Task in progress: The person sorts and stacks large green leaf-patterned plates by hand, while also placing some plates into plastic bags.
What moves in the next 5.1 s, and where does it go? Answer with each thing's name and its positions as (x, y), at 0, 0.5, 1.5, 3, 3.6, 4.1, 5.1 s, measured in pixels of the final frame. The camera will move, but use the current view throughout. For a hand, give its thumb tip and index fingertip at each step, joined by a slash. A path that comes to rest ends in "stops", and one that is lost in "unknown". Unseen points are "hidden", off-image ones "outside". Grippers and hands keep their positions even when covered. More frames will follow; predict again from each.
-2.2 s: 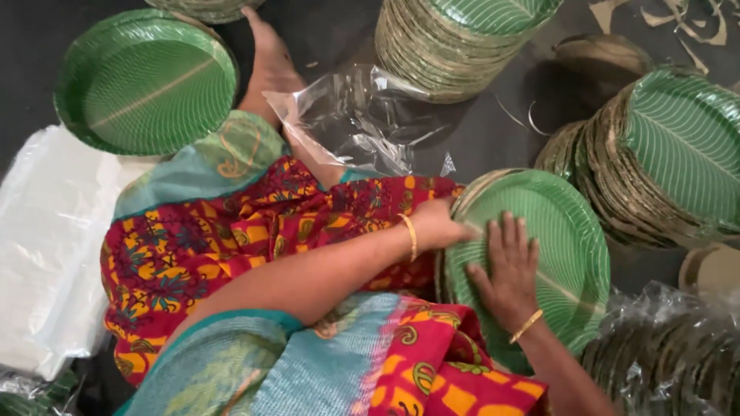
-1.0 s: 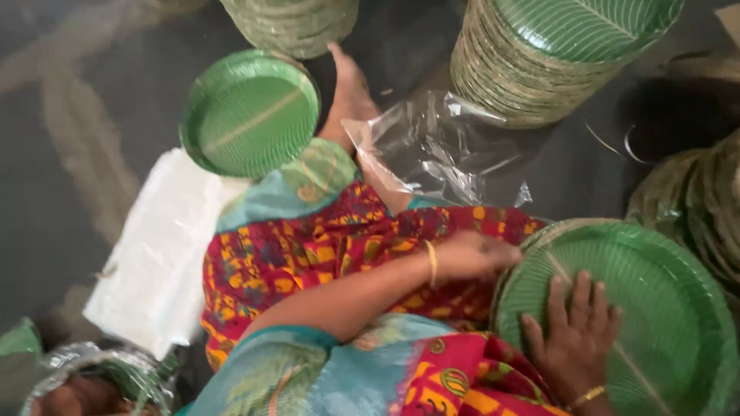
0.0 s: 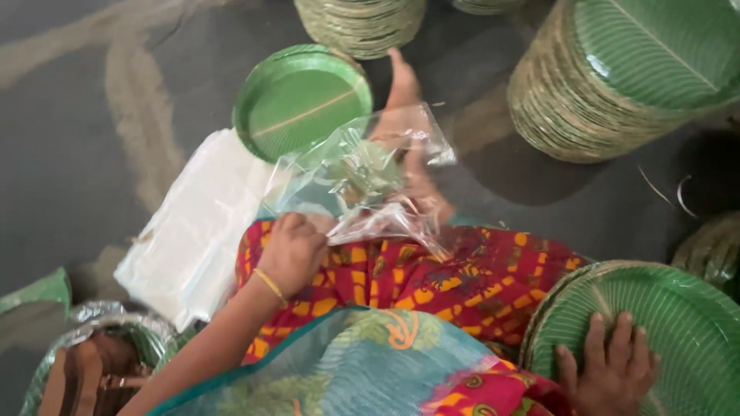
stack of green leaf-patterned plates: (634, 347) (613, 337) (612, 345) (612, 345) (612, 345) (612, 345) (560, 297)
clear plastic bag: (358, 179) (317, 229) (360, 280) (348, 274) (350, 240) (405, 217) (552, 284)
left hand: (324, 246)/(322, 243) (364, 268)/(368, 260) (398, 298)/(393, 277) (360, 218)/(353, 215) (296, 124)/(293, 142) (345, 204)/(353, 194) (420, 284)/(439, 275)
right hand: (561, 345)/(596, 317) (525, 317)/(537, 284) (443, 278)/(447, 267) (394, 279)/(397, 278) (418, 306)/(419, 302) (481, 171)/(493, 167) (642, 402)/(645, 394)

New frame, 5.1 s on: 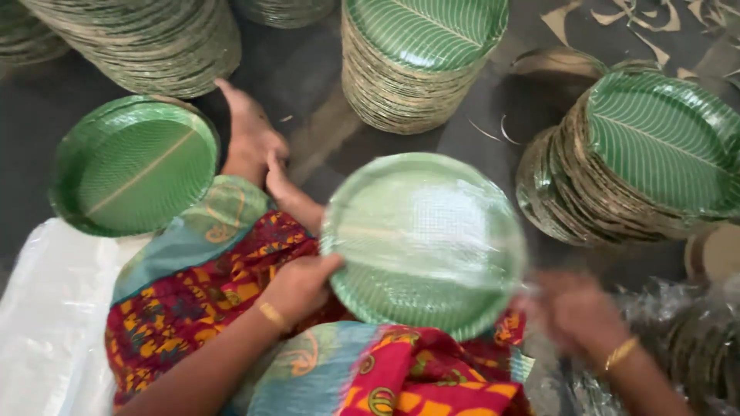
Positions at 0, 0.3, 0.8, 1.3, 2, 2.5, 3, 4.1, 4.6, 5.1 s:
stack of green leaf-patterned plates: (422, 245) (319, 313) (281, 402) outside outside hidden hidden hidden hidden hidden
clear plastic bag: (428, 237) (363, 283) (334, 293) outside outside hidden hidden hidden hidden hidden
green plate with tan rim patch: (428, 23) (428, 23) (428, 23) (428, 23) (428, 23) (428, 23) (406, 3) (298, 238) (262, 233) (302, 246)
green leaf-patterned plate: hidden hidden hidden hidden hidden hidden hidden (290, 242) (60, 212) (106, 165)
bunch of crinkled green plates: (665, 144) (665, 144) (665, 144) (665, 144) (665, 144) (665, 144) (665, 144) (665, 144) (665, 144) (630, 135)
left hand: (326, 283)/(339, 267) (205, 308)/(200, 279) (199, 356)/(201, 318) (329, 228)/(333, 201) (373, 237)/(375, 219) (332, 272)/(331, 265) (320, 275)/(319, 279) (302, 247)/(292, 203) (100, 293)/(95, 270) (239, 273)/(230, 249)
right hand: (527, 302)/(529, 294) (532, 322)/(531, 289) (433, 334)/(426, 309) outside outside (462, 114)/(463, 102) (414, 69)/(420, 71) (337, 241)/(321, 225) (339, 264)/(340, 262) (577, 167)/(585, 163)

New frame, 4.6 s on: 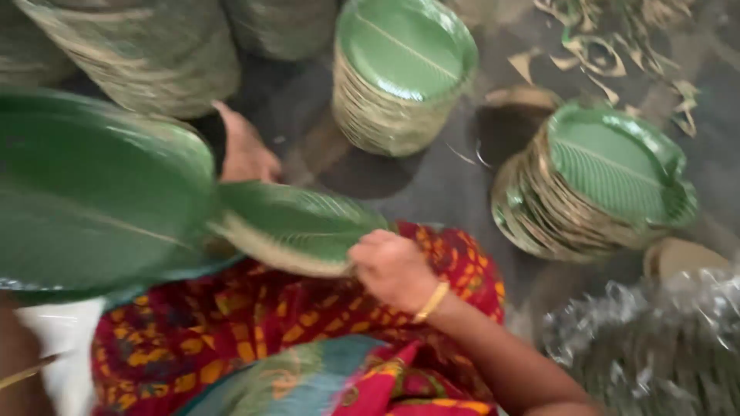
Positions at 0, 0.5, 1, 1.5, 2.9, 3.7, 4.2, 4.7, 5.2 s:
green plate with tan rim patch: (303, 229) (319, 253) (317, 249) (319, 261) hidden hidden hidden hidden hidden
green leaf-patterned plate: (92, 194) (164, 149) stops
bunch of crinkled green plates: (619, 165) (624, 187) (635, 189) (453, 222) (324, 245) (338, 208) (483, 277) (506, 269) (511, 271)
crinkled green leaf-patterned plate: hidden hidden hidden hidden (590, 190) (648, 178) stops
left hand: (113, 278)/(111, 255) (252, 274)/(245, 251) (252, 275)/(232, 237) (299, 225)/(287, 199) (259, 274)/(247, 277) (281, 238)/(253, 197) (451, 217)/(445, 176) (433, 241)/(440, 231) (452, 249)/(442, 245)
right hand: (359, 271)/(360, 269) (576, 210)/(582, 207) (601, 203)/(604, 204) (467, 291)/(462, 283) (571, 190)/(567, 184) (365, 269)/(355, 225) (442, 291)/(449, 253) (472, 250)/(494, 230) (472, 250)/(496, 230)

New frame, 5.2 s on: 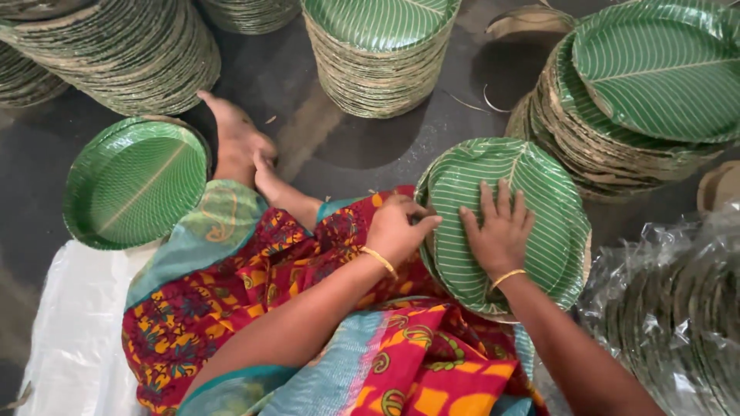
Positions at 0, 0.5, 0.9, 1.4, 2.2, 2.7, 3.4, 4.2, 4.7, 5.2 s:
bunch of crinkled green plates: (504, 228) (502, 229) (502, 230) (501, 230) (507, 248) (516, 239) (516, 257) (507, 256) (498, 255) (483, 250)
left hand: (435, 220)/(425, 217) (392, 196)/(388, 197) (433, 224)/(424, 213) (441, 234)/(423, 215) (421, 200)/(422, 182) (438, 235)/(435, 226) (431, 221)/(420, 224) (436, 268)/(424, 209) (430, 245)/(411, 179) (423, 220)/(403, 169)
right hand: (463, 212)/(486, 184) (470, 211)/(492, 186) (469, 213)/(491, 189) (467, 212)/(488, 187) (430, 239)/(435, 196) (459, 188)/(487, 166) (433, 242)/(436, 202) (442, 194)/(451, 166) (443, 204)/(453, 169) (441, 215)/(454, 181)

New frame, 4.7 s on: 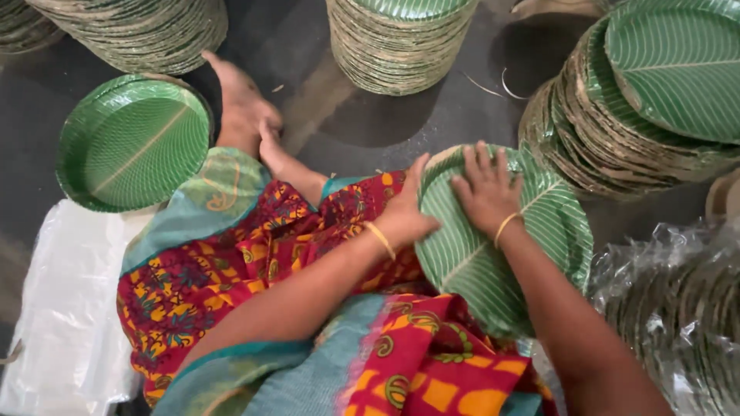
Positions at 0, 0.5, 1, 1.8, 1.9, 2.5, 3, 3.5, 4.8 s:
green leaf-patterned plate: (135, 143) (135, 143) (135, 143) (135, 143) (135, 143) (135, 143) (142, 158) (227, 135) (352, 175)
bunch of crinkled green plates: (504, 239) (490, 233) (492, 218) (457, 217) (429, 210) (328, 211) (327, 193) (339, 212) (341, 191)
left hand: (437, 225)/(422, 155) (431, 199)/(414, 144) (414, 230)/(405, 184) (372, 221)/(387, 171) (345, 226)/(354, 174) (283, 239)/(265, 208) (295, 235)/(277, 205) (293, 244)/(276, 213) (314, 223)/(301, 206)
right hand: (452, 184)/(465, 148) (449, 195)/(465, 160) (465, 171)/(488, 148) (453, 211)/(464, 174) (435, 211)/(441, 172) (280, 165)/(273, 150) (182, 203)/(166, 202) (294, 143)/(301, 142) (179, 222)/(175, 211)

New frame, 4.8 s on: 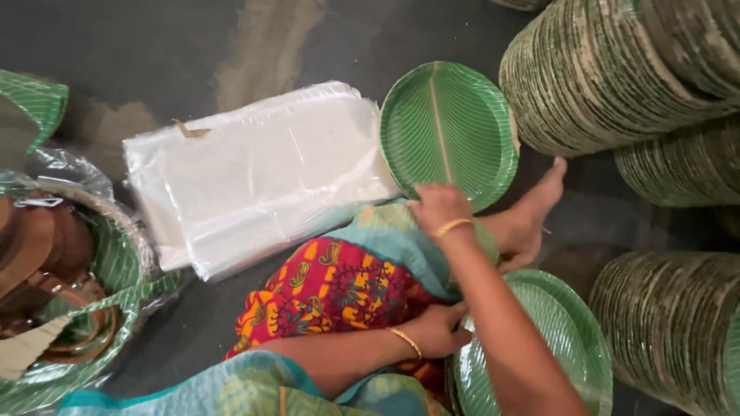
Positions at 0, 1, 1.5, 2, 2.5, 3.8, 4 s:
green leaf-patterned plate: (532, 352) (532, 343) (516, 366) hidden hidden hidden hidden
small pile of green plates: (449, 136) (445, 132) (628, 222) (541, 377) (531, 372) (532, 354) (488, 365)
bunch of crinkled green plates: (523, 361) (525, 353) (503, 370) (491, 353) (486, 358) (501, 345) (474, 359)
green plate with brown underside: hidden hidden hidden (555, 362) (542, 360) outside outside
left hand: (471, 336)/(477, 311) (473, 339)/(481, 314) (456, 332)/(468, 298) (479, 351)/(481, 300) (478, 354)/(485, 310) (465, 311)/(465, 289) (463, 311)/(467, 292)
right hand: (414, 203)/(419, 192) (414, 182)/(423, 182) outside outside outside outside/(495, 410) outside

